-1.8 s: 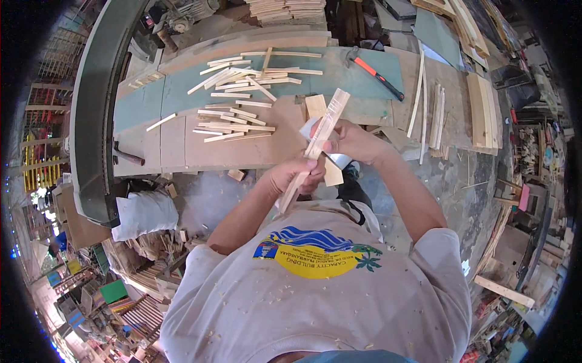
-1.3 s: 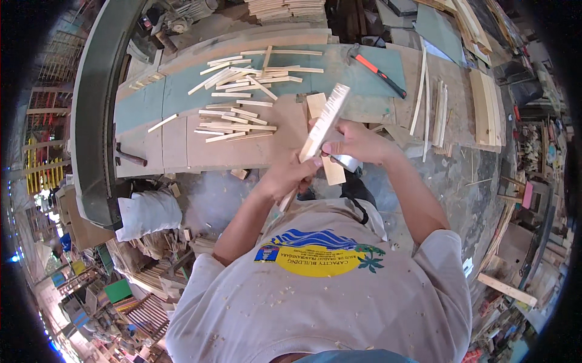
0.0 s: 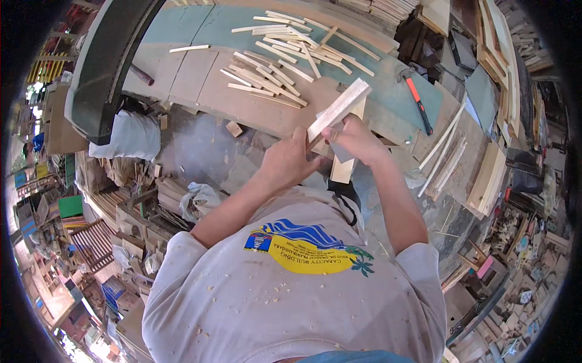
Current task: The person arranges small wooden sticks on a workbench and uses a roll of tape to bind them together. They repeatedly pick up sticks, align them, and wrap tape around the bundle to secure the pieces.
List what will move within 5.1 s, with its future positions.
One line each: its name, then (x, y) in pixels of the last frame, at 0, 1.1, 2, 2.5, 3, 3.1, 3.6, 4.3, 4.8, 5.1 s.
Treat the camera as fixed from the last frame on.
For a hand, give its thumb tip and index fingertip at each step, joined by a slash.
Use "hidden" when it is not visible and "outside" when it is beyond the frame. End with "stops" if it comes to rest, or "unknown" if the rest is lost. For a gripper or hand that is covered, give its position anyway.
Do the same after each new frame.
taped bundle of wooden sticks: (329, 118) (322, 124) (322, 116) (333, 131) (331, 127) (334, 126) (322, 101) (336, 112) (332, 135) (333, 116)
roll of clear tape: (338, 145) (318, 144) (335, 151) (341, 151) (343, 147) (344, 146) (336, 139) (345, 145) (332, 153) (337, 152)
left hand: (319, 154)/(301, 145) (299, 149)/(290, 137) (306, 145)/(295, 144) (318, 160)/(308, 157) (317, 152)/(313, 166) (313, 150)/(317, 167) (311, 133)/(300, 127) (321, 153)/(304, 146) (312, 168)/(310, 176) (316, 163)/(300, 155)
right hand: (320, 134)/(322, 122) (305, 138)/(310, 120) (317, 140)/(321, 116) (328, 139)/(323, 125) (332, 140)/(320, 116) (334, 139)/(319, 119) (317, 127)/(323, 104) (323, 134)/(321, 123) (329, 155)/(310, 135) (315, 137)/(318, 127)

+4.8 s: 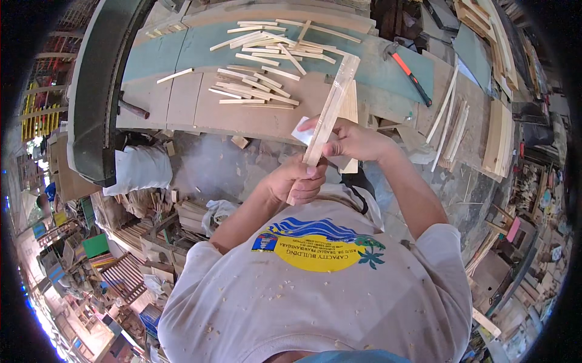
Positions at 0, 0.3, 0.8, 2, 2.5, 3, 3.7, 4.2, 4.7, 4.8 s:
taped bundle of wooden sticks: (324, 130) (324, 110) (326, 126) (319, 99) (330, 115) (328, 113) (329, 111) (338, 117) (319, 114) (327, 119)
roll of clear tape: (327, 147) (336, 144) (337, 147) (335, 142) (338, 143) (337, 145) (338, 153) stops
left hand: (310, 166)/(311, 174) (318, 160)/(301, 155) (311, 164)/(312, 171) (311, 139)/(298, 137) (321, 153)/(317, 158) (323, 155)/(310, 163) (312, 145)/(299, 142) (305, 141)/(325, 158) (316, 151)/(307, 154) (315, 155)/(310, 166)
right hand: (324, 150)/(304, 134) (310, 135)/(313, 124) (326, 153)/(307, 131) (311, 134)/(311, 120) (318, 144)/(312, 126) (319, 151)/(306, 120) (310, 140)/(312, 126) (326, 148)/(314, 133) (313, 143)/(308, 122) (317, 151)/(305, 127)

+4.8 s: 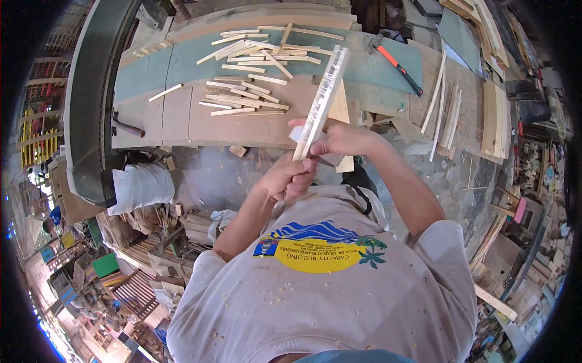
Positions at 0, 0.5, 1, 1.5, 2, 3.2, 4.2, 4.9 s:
taped bundle of wooden sticks: (316, 121) (305, 109) (299, 109) (294, 105) (306, 114) (293, 86) (307, 105) (266, 109)
roll of clear tape: (327, 152) (325, 155) (333, 156) (329, 156) (338, 160) (333, 155) (342, 163) (314, 160)
left hand: (307, 158)/(303, 169) (315, 105)/(298, 92) (285, 64)/(321, 77) (312, 73)/(300, 83) (308, 78)/(321, 83) (313, 68)/(299, 75) (328, 91)/(328, 87) (277, 81)/(281, 77)
right hand: (308, 153)/(295, 131) (297, 153)/(297, 134) (304, 158)/(300, 137) (297, 154)/(302, 133) (312, 169)/(302, 152) (301, 148)/(302, 122) (312, 169)/(307, 146) (288, 171)/(280, 151)

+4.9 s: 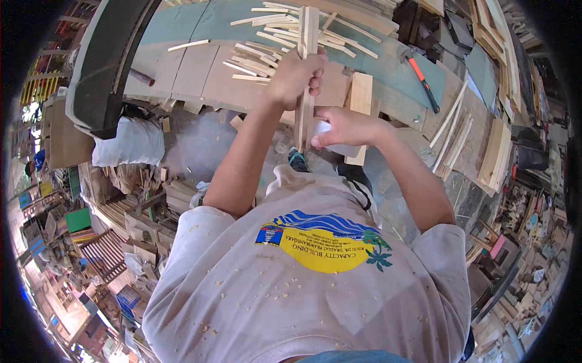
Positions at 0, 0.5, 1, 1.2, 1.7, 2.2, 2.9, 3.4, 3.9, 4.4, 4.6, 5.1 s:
taped bundle of wooden sticks: (306, 80) (298, 80) (295, 78) (301, 66) (318, 81) (303, 78) (328, 89) (322, 102) (327, 124) (328, 120) (319, 124) (309, 96)
roll of clear tape: (338, 142) (320, 140) (324, 142) (327, 137) (329, 147) (326, 144) (314, 125) (306, 113) (292, 136) (292, 134) (293, 143) (285, 130)
left hand: (327, 56)/(328, 55) (311, 62)/(305, 62) (305, 54)/(319, 57) (321, 63)/(300, 53) (328, 61)/(347, 65) (322, 63)/(315, 66) (341, 77)/(343, 93) (292, 100)/(284, 80) (307, 113)/(302, 107) (304, 113)/(298, 111) (296, 123)/(299, 122) (290, 105)/(292, 106)
right hand: (312, 146)/(305, 126) (288, 143)/(287, 128) (292, 147)/(287, 131) (295, 138)/(299, 122) (303, 152)/(297, 138) (296, 148)/(293, 127) (340, 91)/(322, 65) (349, 121)/(347, 102) (341, 140)/(340, 134) (343, 136)/(344, 130) (338, 137)/(338, 124) (334, 103)/(328, 90)

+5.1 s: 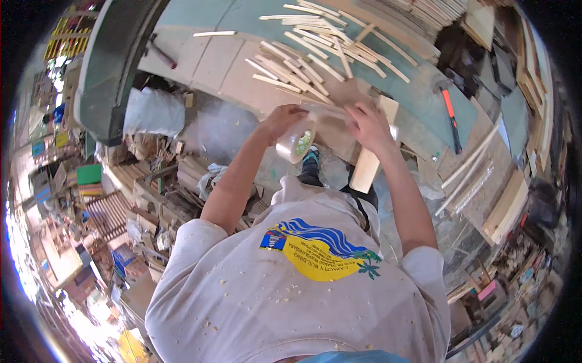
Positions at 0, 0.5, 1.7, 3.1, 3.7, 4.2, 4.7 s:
taped bundle of wooden sticks: (327, 111) (359, 84) (358, 82) (411, 97) (378, 141) (303, 113) (316, 139)
roll of clear tape: (296, 141) (303, 123) (314, 131) (294, 137) (323, 110) stops
left hand: (306, 117)/(309, 117) (303, 96)/(314, 100) (315, 103)/(317, 104) (318, 118)/(313, 115) (346, 126)/(352, 112) (275, 65)/(303, 74) (273, 51)/(310, 67)
right hand: (352, 123)/(348, 108) (390, 98)/(396, 87) (346, 91)/(343, 89) (396, 69)/(395, 73) (368, 114)/(370, 116) (314, 140)/(326, 115) (321, 173)/(337, 161)

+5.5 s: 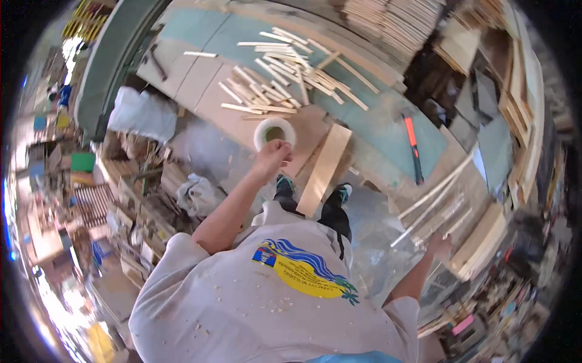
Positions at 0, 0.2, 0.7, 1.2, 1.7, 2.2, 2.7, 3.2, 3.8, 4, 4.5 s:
pair of thin wooden sticks: hidden hidden (340, 81) (317, 116) (282, 139) (255, 144) (240, 151) (244, 154) (246, 152) (242, 154) (235, 156)
short wooden stick: (327, 61) (327, 61) (327, 61) (327, 61) (327, 61) (323, 59) (309, 64) (328, 83) (316, 70) stops
thin wooden stick: (303, 86) (303, 86) (303, 86) (303, 86) (303, 86) (303, 86) (303, 86) (303, 86) (303, 86) (302, 92) (310, 64)
left hand: (288, 145)/(290, 149) (279, 144)/(280, 148) (251, 162)/(255, 167) (245, 127)/(255, 130) (244, 102)/(251, 105) (248, 122)/(255, 126) (237, 132)/(240, 134) (240, 135)/(244, 138) (243, 134)/(247, 136) (239, 136)/(244, 139) (232, 138)/(236, 141)
right hand: (441, 233)/(449, 233) (407, 176)/(413, 169) (349, 95)/(351, 83) (311, 108)/(307, 107) (275, 128)/(274, 128) (315, 71)/(324, 72) (318, 67)/(322, 64) (341, 96)/(349, 89) (315, 86)/(324, 88) (306, 87)/(319, 86) (300, 82)/(307, 77)

